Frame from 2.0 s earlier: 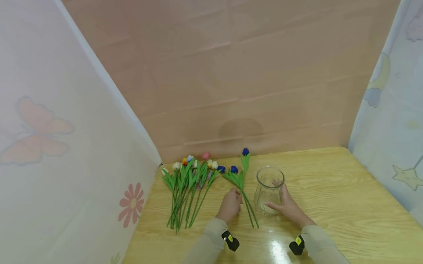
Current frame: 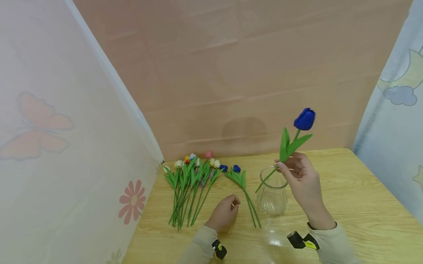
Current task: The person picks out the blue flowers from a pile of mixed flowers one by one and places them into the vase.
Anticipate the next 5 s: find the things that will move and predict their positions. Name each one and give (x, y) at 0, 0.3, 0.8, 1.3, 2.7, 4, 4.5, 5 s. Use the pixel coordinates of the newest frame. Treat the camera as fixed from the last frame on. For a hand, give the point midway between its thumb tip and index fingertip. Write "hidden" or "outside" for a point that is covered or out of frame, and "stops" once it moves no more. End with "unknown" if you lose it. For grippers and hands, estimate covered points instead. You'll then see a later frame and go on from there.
blue artificial tulip: (284, 158) (320, 148) (286, 162) (277, 168) stops
blue artificial tulip: (241, 186) (241, 186) (241, 186) (241, 186) (242, 186) (235, 168) (245, 166) (251, 172)
left hand: (243, 208) (243, 209) (244, 210) (244, 210) (258, 212) (243, 199) (248, 199) (254, 204)
right hand: (287, 161) (320, 149) (292, 163) (290, 168) (281, 194) (287, 185) (264, 166) (255, 174)

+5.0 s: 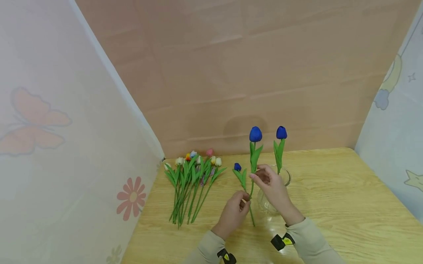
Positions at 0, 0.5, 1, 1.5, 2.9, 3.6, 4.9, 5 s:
blue artificial tulip: (253, 170) (280, 160) (314, 152) (288, 161) (286, 170) stops
left hand: (255, 203) (237, 204) (239, 206) (238, 206) (250, 204) (247, 197) (253, 198) (253, 199)
right hand: (257, 173) (282, 164) (316, 153) (292, 165) (281, 188) (281, 188) (250, 191) (251, 191)

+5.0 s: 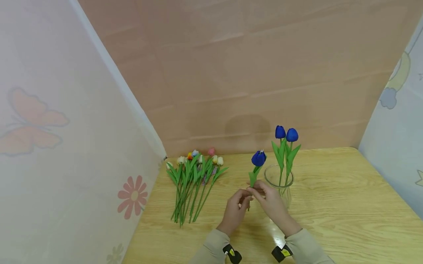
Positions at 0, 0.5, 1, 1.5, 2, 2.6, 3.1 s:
blue artificial tulip: (252, 183) (275, 174) (309, 163) (290, 167) (286, 177) stops
left hand: (255, 199) (241, 201) (241, 202) (242, 203) stops
right hand: (253, 191) (273, 180) (304, 165) (293, 166) (298, 164) (299, 179) (282, 188)

